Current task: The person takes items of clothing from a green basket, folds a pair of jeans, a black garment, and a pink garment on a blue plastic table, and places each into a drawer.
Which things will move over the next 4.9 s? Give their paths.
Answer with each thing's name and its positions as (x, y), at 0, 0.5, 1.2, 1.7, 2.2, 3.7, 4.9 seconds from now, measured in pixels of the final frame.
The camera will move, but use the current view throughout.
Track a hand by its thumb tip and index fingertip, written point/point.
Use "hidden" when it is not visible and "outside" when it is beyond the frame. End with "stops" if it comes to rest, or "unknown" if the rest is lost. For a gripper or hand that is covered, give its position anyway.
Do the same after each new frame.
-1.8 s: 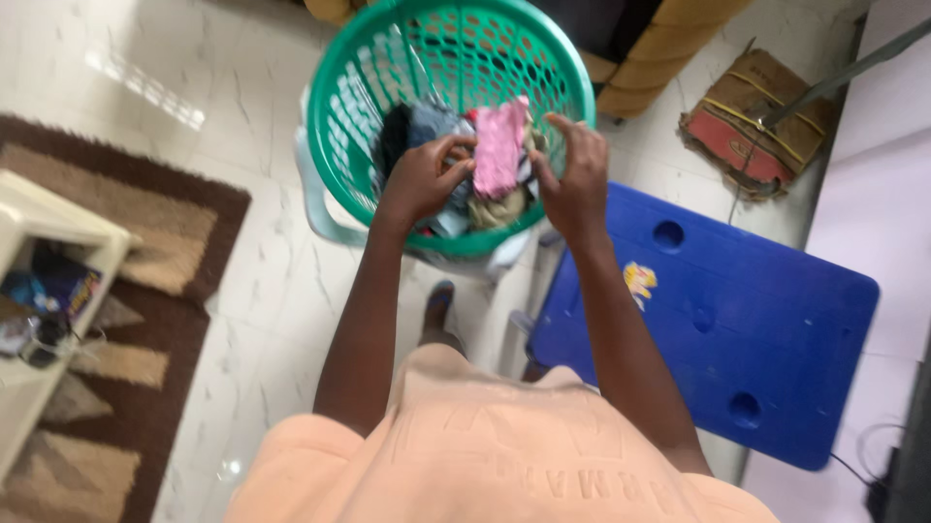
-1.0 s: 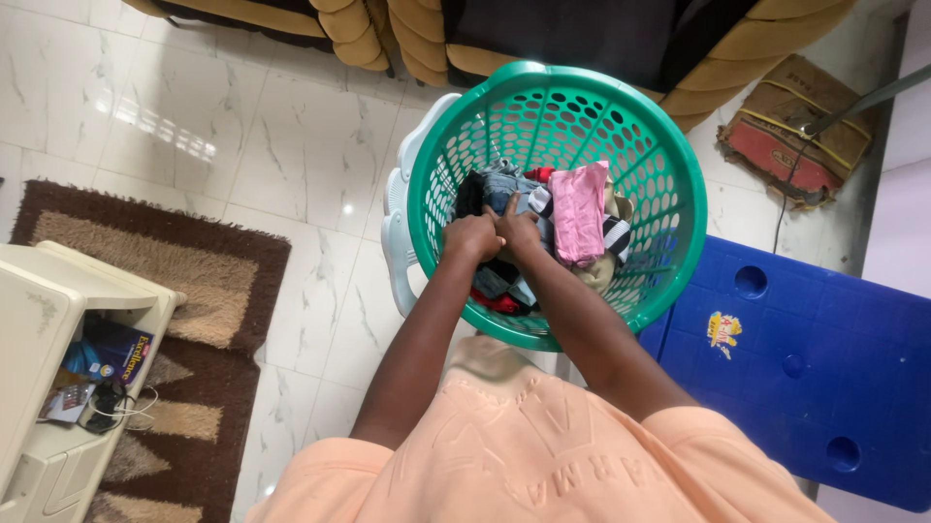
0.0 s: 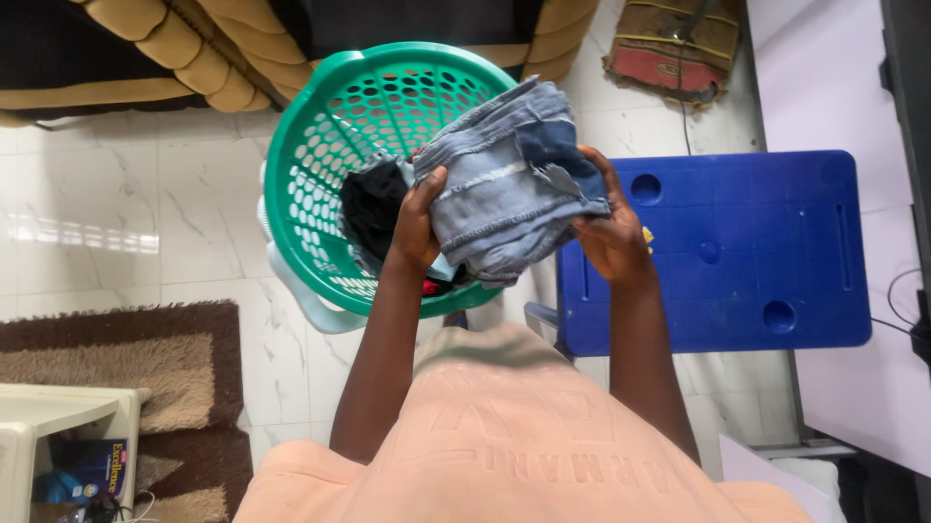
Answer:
light blue patched jeans: (506, 182) (738, 262) (729, 269) (715, 266) (738, 279) (764, 267) (782, 274)
left hand: (438, 169)/(456, 156) (671, 239)/(654, 222) (668, 272)/(647, 280) (680, 282)/(630, 268) (711, 273)/(688, 273) (642, 291)/(647, 278) (666, 313)/(661, 279)
right hand: (579, 222)/(584, 147) (773, 261)/(790, 233) (682, 318)/(688, 292) (696, 290)/(715, 270) (718, 304)/(700, 322) (846, 268)/(828, 257) (825, 329)/(802, 341)

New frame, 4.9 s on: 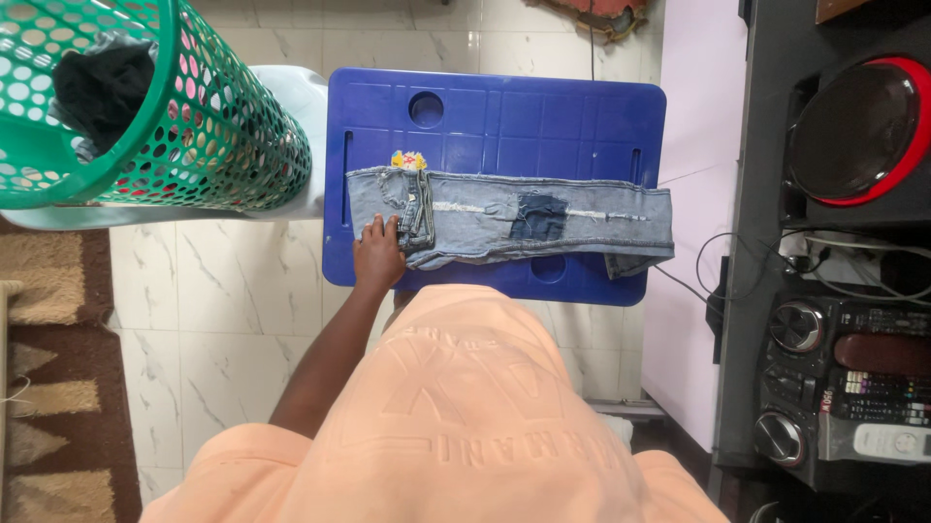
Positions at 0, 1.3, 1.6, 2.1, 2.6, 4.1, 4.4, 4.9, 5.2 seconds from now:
light blue patched jeans: (512, 218) (533, 194) (538, 186) (440, 195) (440, 190) (437, 203) (447, 200) (458, 203) (435, 199)
left hand: (398, 253)/(393, 215) (333, 236)/(339, 226) (313, 207)/(317, 213) (403, 188)/(415, 195) (405, 209)/(415, 201) (340, 204)/(329, 212) (352, 203)/(327, 193) (445, 215)/(422, 183) (473, 192)/(462, 181)
right hand: (567, 283)/(547, 294) (788, 167)/(769, 149) (771, 134)/(785, 120) (392, 239)/(396, 210) (413, 208)/(413, 203) (528, 201)/(540, 197) (542, 201)/(549, 194) (537, 210)/(560, 180) (462, 231)/(472, 198)

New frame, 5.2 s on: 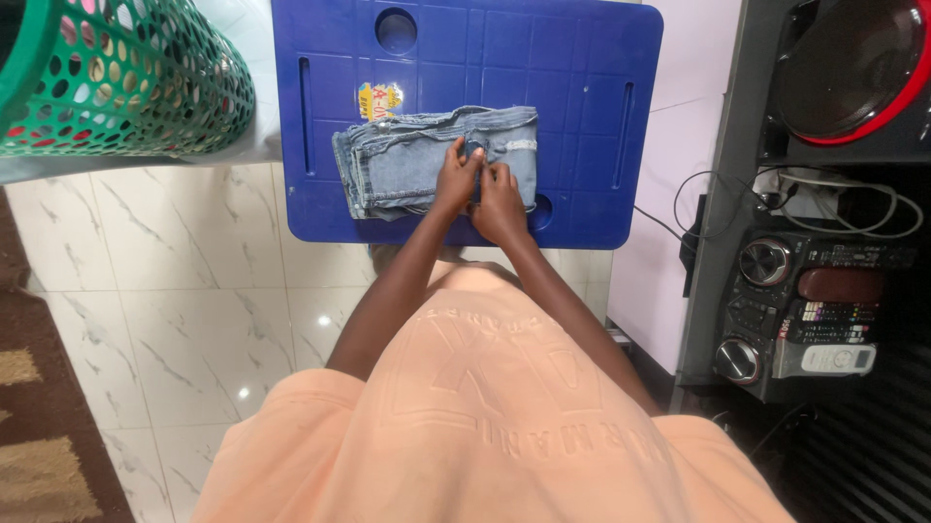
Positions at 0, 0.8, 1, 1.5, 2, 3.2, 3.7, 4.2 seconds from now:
light blue patched jeans: (436, 161) (439, 172) (442, 173) (427, 154) (414, 155) (421, 156) (441, 152) (439, 165)
left hand: (480, 154)/(464, 140) (476, 169)/(460, 153) (477, 169)/(461, 152) (425, 140)/(456, 150) (392, 154)/(398, 154) (382, 139)/(395, 166) (466, 151)/(465, 158) (421, 166)/(380, 146)
right hand: (471, 199)/(482, 163) (508, 186)/(533, 163) (507, 188)/(519, 161) (433, 191)/(458, 142) (413, 174)/(415, 147) (384, 185)/(402, 144) (471, 168)/(503, 138) (456, 176)/(479, 162)

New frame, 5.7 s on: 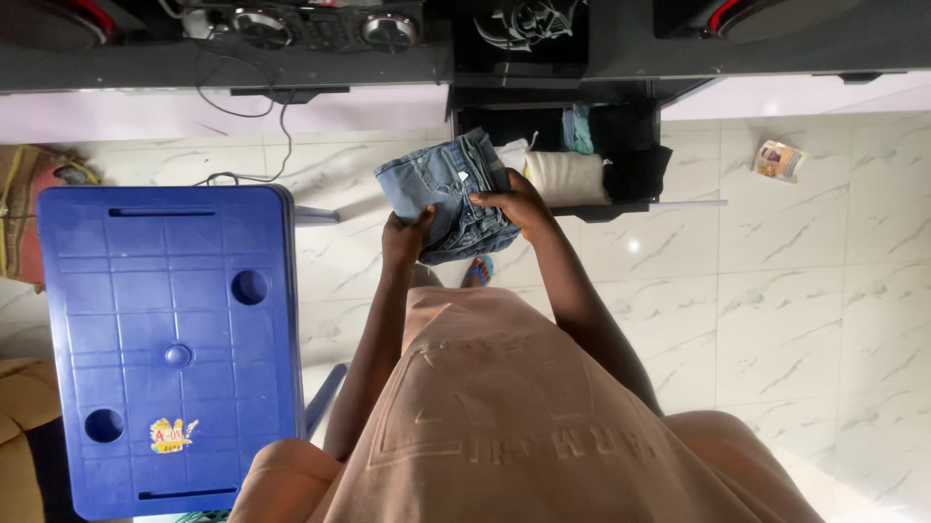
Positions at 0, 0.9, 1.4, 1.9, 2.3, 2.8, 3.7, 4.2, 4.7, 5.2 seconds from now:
light blue patched jeans: (451, 196) (471, 69) (471, 72) (463, 47) (480, 68) (473, 75) (320, 82) stops
left hand: (432, 208)/(420, 209) (450, 121)/(442, 132) (466, 130)/(455, 134) (501, 136)/(473, 90) (512, 156)/(496, 107) (508, 159)/(490, 115) (348, 261)/(309, 245) (252, 328)/(194, 340) (169, 406)/(159, 418) outside
right hand: (475, 199)/(480, 183) (490, 121)/(496, 108) (498, 119)/(503, 111) (509, 106)/(492, 76) (518, 134)/(498, 101) (513, 141)/(496, 105) (457, 169)/(462, 129) (294, 159)/(285, 124) (143, 293)/(134, 272) outside

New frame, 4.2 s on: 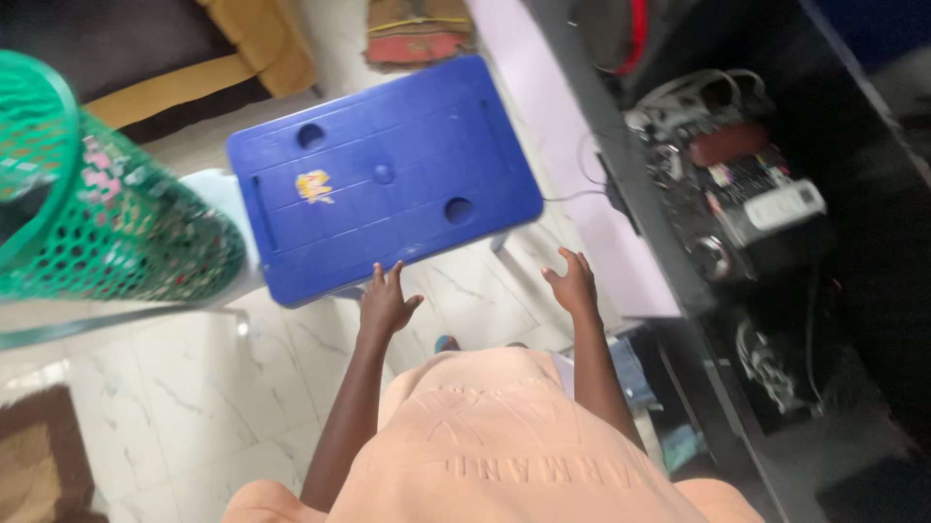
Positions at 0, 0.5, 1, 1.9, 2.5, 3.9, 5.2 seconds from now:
black short-sleeved top: (17, 215) (17, 215) (17, 215) (17, 215) (36, 209) (61, 141) (308, 163)
left hand: (421, 297)/(395, 260) (342, 261)/(326, 251) (207, 222)/(192, 215) outside outside outside (172, 174)/(181, 171)
right hand: (544, 271)/(562, 251) (410, 209)/(418, 190) (246, 153)/(249, 138) outside outside outside (157, 77)/(146, 49)

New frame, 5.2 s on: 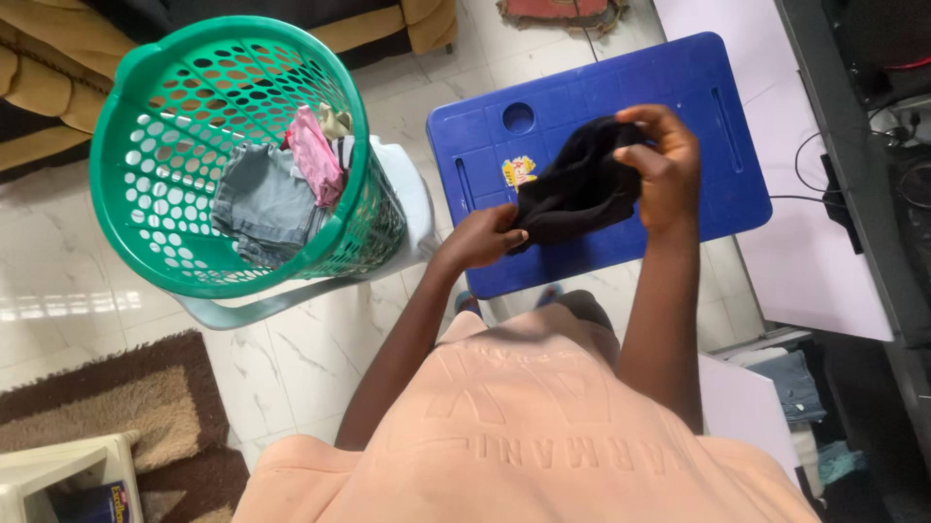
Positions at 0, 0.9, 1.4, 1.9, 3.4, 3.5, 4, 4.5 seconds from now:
black short-sleeved top: (579, 185) (693, 148) (719, 101) (732, 5) (620, 163) (618, 161) (607, 156) (614, 156)
left hand: (523, 234)/(514, 221) (576, 130)/(585, 119) (583, 72)/(592, 66) (520, 53)/(525, 49) (535, 223)/(523, 216) (524, 207)/(517, 195) (503, 154)/(504, 134) (500, 175)/(493, 173)
right hand: (621, 154)/(623, 121) (742, 103)/(742, 94) (808, 55)/(824, 45) outside (701, 206)/(706, 202) (700, 211)/(710, 204) (710, 207)/(734, 190) (691, 205)/(725, 178)

